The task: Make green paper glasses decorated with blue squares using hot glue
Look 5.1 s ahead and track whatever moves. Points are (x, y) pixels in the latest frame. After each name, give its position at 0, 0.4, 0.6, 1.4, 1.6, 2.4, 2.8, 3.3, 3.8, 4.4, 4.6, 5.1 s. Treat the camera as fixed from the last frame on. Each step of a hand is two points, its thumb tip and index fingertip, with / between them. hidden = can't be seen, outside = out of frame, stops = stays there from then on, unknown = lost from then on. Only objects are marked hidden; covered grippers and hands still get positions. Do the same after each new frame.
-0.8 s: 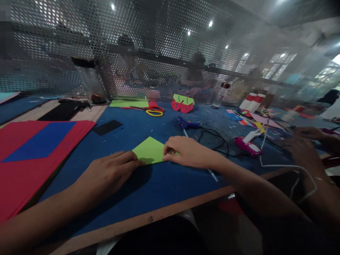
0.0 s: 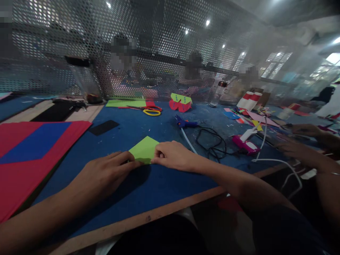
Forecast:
green triangular folded paper: (148, 152) (148, 152) (148, 152) (149, 151) (148, 151) (149, 152) (149, 151) (150, 151) (147, 151) (145, 150) (142, 151) (138, 150)
left hand: (130, 167)/(142, 166) (131, 167)/(141, 167) (136, 171)/(142, 168) (141, 174)/(149, 166) (140, 174)/(149, 166) (140, 174)/(149, 165) (140, 174)/(149, 166) (140, 173)/(149, 166) (138, 170)/(146, 168) (135, 169)/(141, 170) (132, 169)/(138, 172) (127, 167)/(130, 174)
right hand: (150, 162)/(158, 161) (150, 162)/(158, 161) (151, 161)/(159, 161) (164, 158)/(164, 160) (163, 158)/(164, 160) (179, 156)/(177, 156) (187, 153)/(180, 155) (178, 148)/(173, 150) (156, 162)/(154, 161) (149, 162)/(152, 159) (145, 163)/(147, 159) (139, 164)/(143, 159)

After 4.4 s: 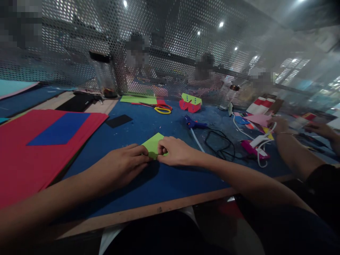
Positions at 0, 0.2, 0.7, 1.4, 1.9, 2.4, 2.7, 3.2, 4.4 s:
left hand: (147, 162)/(152, 164) (145, 162)/(148, 166) (139, 160)/(141, 166) (141, 158)/(139, 164) (143, 156)/(139, 161) (146, 156)/(141, 158) (142, 157)/(141, 159) (131, 158)/(132, 159) (144, 160)/(146, 161)
right hand: (158, 157)/(161, 155) (155, 158)/(157, 155) (150, 158)/(153, 154) (160, 158)/(158, 155) (173, 157)/(169, 155) (171, 156)/(169, 156) stops

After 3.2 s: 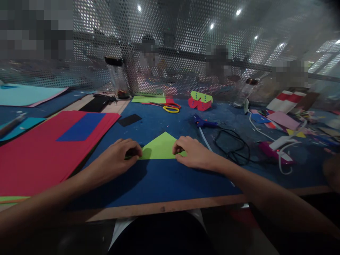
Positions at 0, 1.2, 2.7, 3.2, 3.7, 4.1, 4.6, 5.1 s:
left hand: (139, 155)/(140, 156) (150, 158)/(153, 159) (153, 154)/(156, 153) (154, 156)/(155, 159) (151, 156)/(153, 159) (150, 157)/(151, 160) (150, 156)/(147, 159) (148, 156)/(145, 158)
right hand: (178, 156)/(176, 156) (177, 155)/(176, 156) (169, 157)/(171, 154) (170, 156)/(171, 156) (174, 159)/(175, 159) (176, 159)/(177, 160) (176, 158)/(179, 159) (180, 157)/(181, 158)

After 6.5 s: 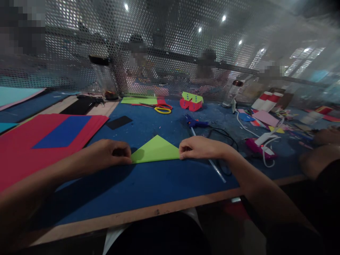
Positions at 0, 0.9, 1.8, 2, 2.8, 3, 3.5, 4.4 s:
left hand: (133, 160)/(126, 161) (131, 161)/(124, 162) (132, 162)/(129, 161) (131, 162)/(128, 162) (145, 158)/(138, 160) (144, 158)/(142, 160) (144, 160)/(144, 161) (141, 161)/(150, 160)
right hand: (181, 158)/(183, 158) (180, 158)/(186, 157) (179, 158)/(186, 157) (179, 158)/(186, 157) (179, 158)/(187, 156) (179, 158)/(187, 156) stops

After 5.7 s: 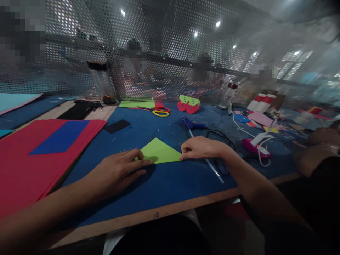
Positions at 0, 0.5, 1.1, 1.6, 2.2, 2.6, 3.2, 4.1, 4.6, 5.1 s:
left hand: (144, 168)/(154, 163) (147, 170)/(155, 164) stops
right hand: (179, 160)/(189, 158) (180, 159)/(189, 158) (180, 159)/(189, 158) (183, 159)/(190, 158) (169, 150)/(171, 150) (162, 160)/(160, 161) (162, 160)/(163, 160) (181, 158)/(180, 159) (189, 156)/(189, 158) (195, 154)/(194, 157)

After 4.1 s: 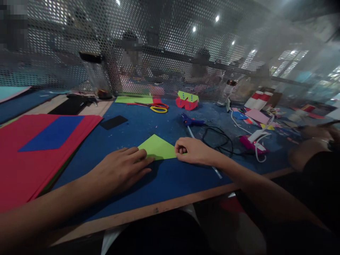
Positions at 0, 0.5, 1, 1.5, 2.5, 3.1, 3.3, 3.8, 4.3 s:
left hand: (150, 168)/(156, 161) (148, 168)/(155, 161) (148, 168)/(156, 160) (148, 167)/(155, 162) (153, 156)/(154, 158) (149, 157)/(152, 159) (148, 157)/(148, 159) (136, 160)/(137, 162) (120, 160)/(120, 163)
right hand: (180, 155)/(179, 156) (188, 153)/(188, 155) (193, 151)/(193, 154) (172, 151)/(171, 152) (165, 155)/(163, 156) stops

